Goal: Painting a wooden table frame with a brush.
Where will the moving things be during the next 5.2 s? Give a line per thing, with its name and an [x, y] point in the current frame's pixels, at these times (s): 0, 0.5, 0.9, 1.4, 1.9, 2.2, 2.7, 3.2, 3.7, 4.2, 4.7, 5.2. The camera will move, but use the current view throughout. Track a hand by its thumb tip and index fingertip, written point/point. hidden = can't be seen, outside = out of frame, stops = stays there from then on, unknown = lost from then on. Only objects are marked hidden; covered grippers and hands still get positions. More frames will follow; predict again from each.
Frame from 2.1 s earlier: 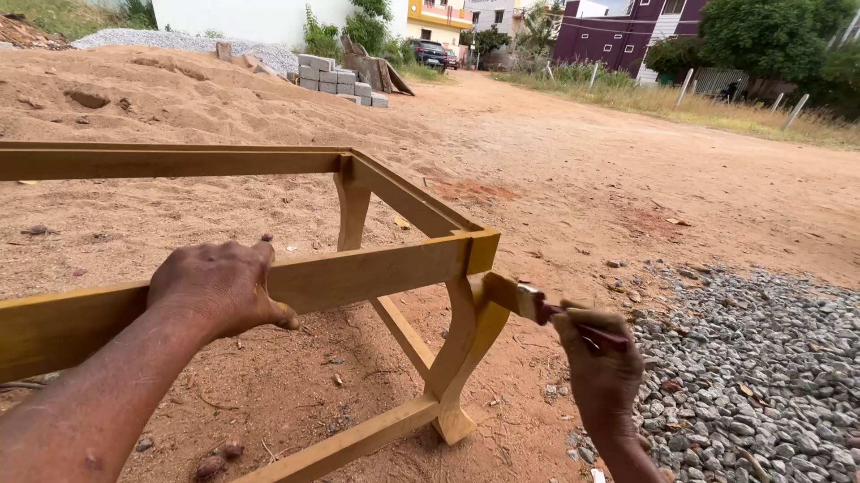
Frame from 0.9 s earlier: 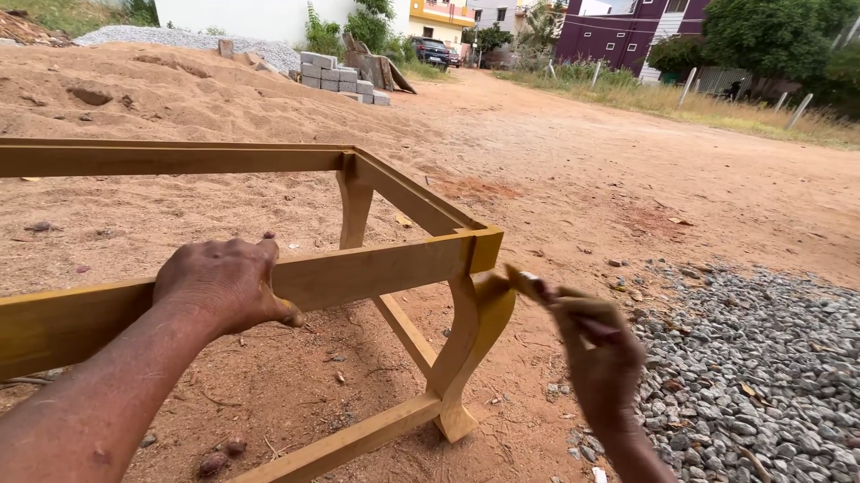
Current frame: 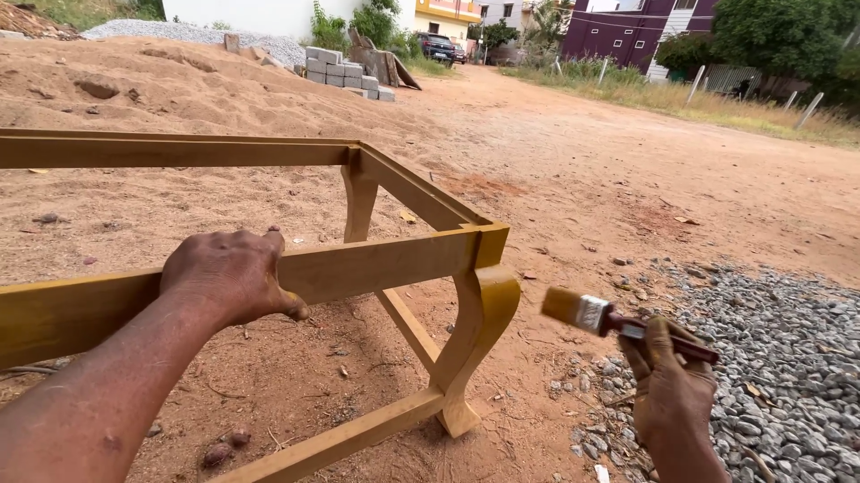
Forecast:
paintbrush with maroon handle: [607, 319] [612, 338] [551, 353] [513, 367] [492, 432] [509, 440] [527, 395] [499, 407] [468, 462] outside outside outside
right hand: [661, 323]/[663, 328] [662, 387]/[647, 387] [594, 411]/[583, 383] [527, 417]/[526, 390] [527, 468]/[523, 448] [553, 443]/[554, 437] [562, 437]/[566, 422] [542, 459]/[545, 439] [528, 452]/[519, 432] outside outside outside

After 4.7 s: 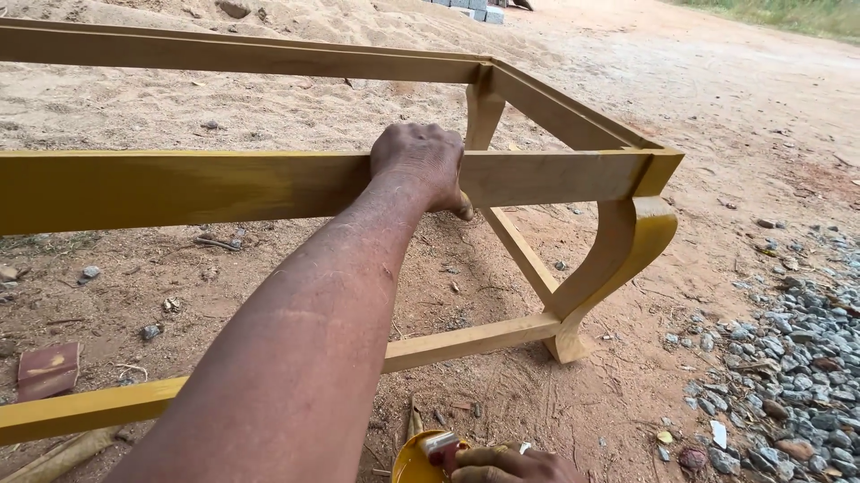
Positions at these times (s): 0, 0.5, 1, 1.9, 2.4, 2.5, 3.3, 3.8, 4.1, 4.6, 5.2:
paintbrush with maroon handle: [443, 452] [466, 451] [454, 446] [651, 396] [631, 398] [622, 391] [563, 378] [623, 389] [624, 377] [645, 371] [610, 383]
left hand: [473, 226]/[431, 164] [472, 223]/[431, 165] [464, 213]/[429, 167] [456, 219]/[420, 160] [449, 221]/[403, 166] [451, 222]/[403, 172] [459, 222]/[417, 168] [457, 221]/[410, 170] stops
right hand: [473, 472]/[465, 463] [498, 440]/[501, 424] [500, 422]/[505, 421] [672, 465]/[663, 443] [653, 435]/[639, 420] [641, 429]/[630, 413] [573, 408]/[566, 394] [657, 413]/[638, 397] [659, 394]/[639, 384] [670, 393]/[655, 381] [633, 407]/[618, 394]

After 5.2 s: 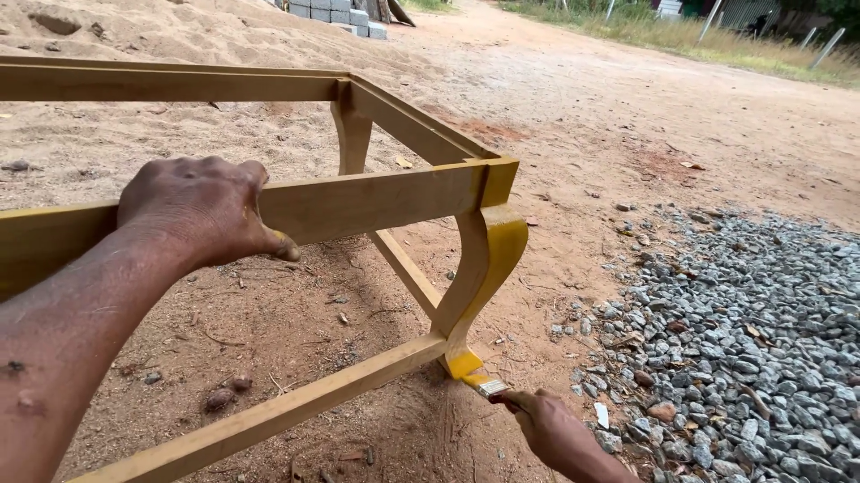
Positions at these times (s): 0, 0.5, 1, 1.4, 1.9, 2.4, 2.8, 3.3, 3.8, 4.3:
paintbrush with maroon handle: [496, 390] [471, 354] [513, 322] [516, 383] [477, 343] [550, 286] [542, 306] [490, 376] [496, 348] [492, 394]
left hand: [295, 266]/[238, 219] [298, 263]/[244, 216] [297, 264]/[238, 216] [296, 262]/[239, 213] [298, 266]/[241, 210] [296, 262]/[241, 215] [296, 264]/[241, 220] [298, 260]/[248, 202] stops
right hand: [517, 410]/[505, 400] [495, 362]/[486, 361] [542, 365]/[537, 345] [540, 409]/[531, 395] [506, 356]/[496, 352] [577, 336]/[574, 314] [552, 364]/[556, 332] [514, 414]/[510, 392] [511, 390]/[510, 369] [520, 428]/[504, 412]

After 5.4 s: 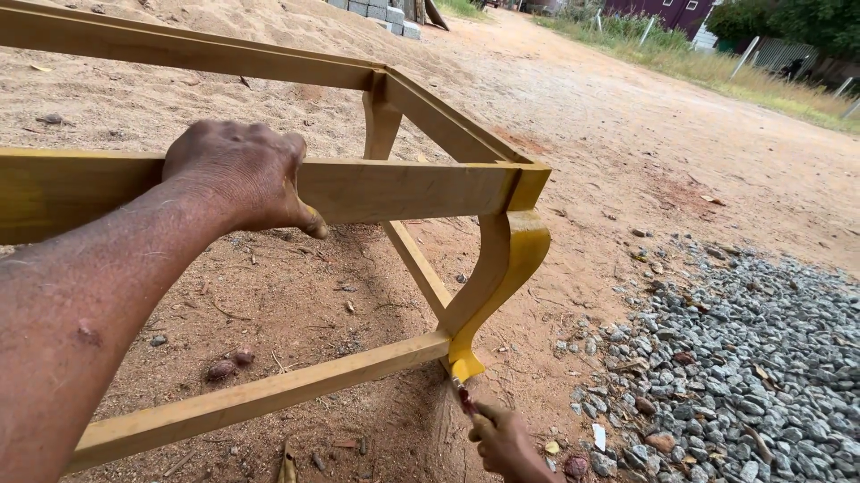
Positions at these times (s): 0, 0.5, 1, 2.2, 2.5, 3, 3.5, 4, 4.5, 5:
paintbrush with maroon handle: [461, 392] [480, 374] [480, 392] [569, 275] [636, 274] [507, 371] [585, 265] [594, 233] [572, 320] [543, 314]
right hand: [479, 421]/[473, 409] [491, 400]/[487, 386] [490, 425]/[480, 410] [589, 297]/[570, 286] [673, 317]/[657, 316] [545, 388]/[527, 380] [623, 295]/[605, 282] [634, 283]/[625, 266] [597, 373]/[592, 350] [574, 364]/[570, 336]

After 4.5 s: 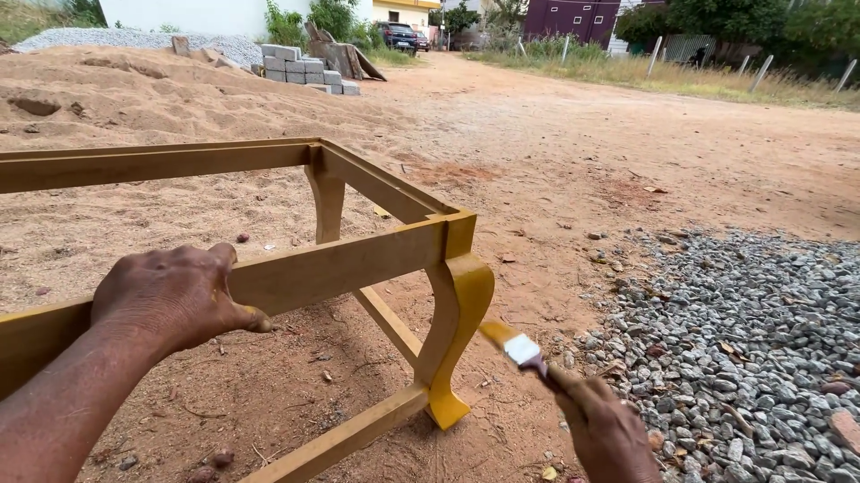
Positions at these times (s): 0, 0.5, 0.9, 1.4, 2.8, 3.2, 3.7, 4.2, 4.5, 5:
paintbrush with maroon handle: [528, 356] [499, 356] [523, 286] [509, 409] [521, 298] [538, 262] [486, 399] [500, 415] [464, 395] [441, 401]
left hand: [267, 332]/[217, 281] [263, 333]/[213, 289] [260, 334]/[207, 293] [264, 337]/[208, 294] [270, 337]/[217, 279] [268, 336]/[211, 291] [269, 337]/[216, 290] [275, 336]/[220, 292] [273, 337]/[221, 283] [277, 339]/[229, 296]
right hand: [560, 404]/[553, 381] [537, 401]/[528, 373] [558, 339]/[552, 313] [548, 426]/[533, 415] [568, 333]/[564, 326] [577, 311]/[574, 290] [516, 466]/[514, 443] [542, 443]/[535, 428] [500, 413]/[493, 398] [465, 410]/[455, 406]

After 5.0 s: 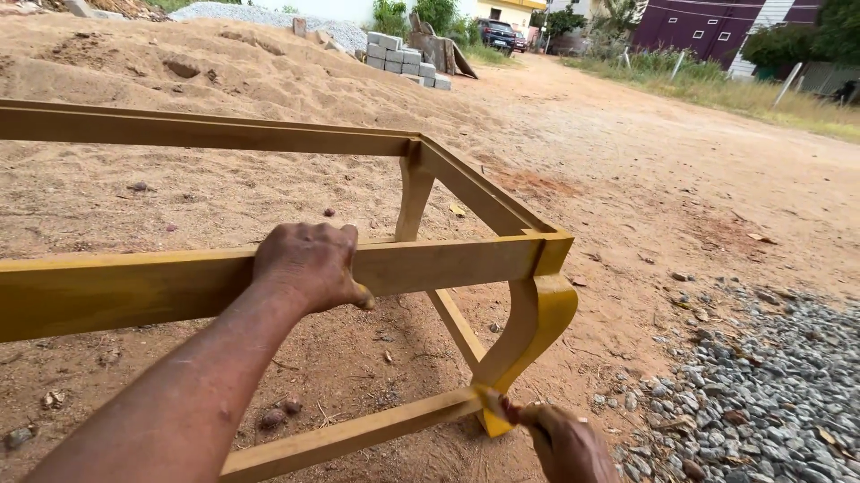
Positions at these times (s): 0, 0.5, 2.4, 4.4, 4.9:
paintbrush with maroon handle: [503, 407] [478, 379] hidden hidden hidden
left hand: [370, 313]/[334, 264] [363, 301]/[329, 251] [359, 303]/[333, 257] [374, 282]/[343, 244] [368, 282]/[335, 249]
right hand: [526, 421]/[515, 415] [496, 371]/[490, 378] unknown

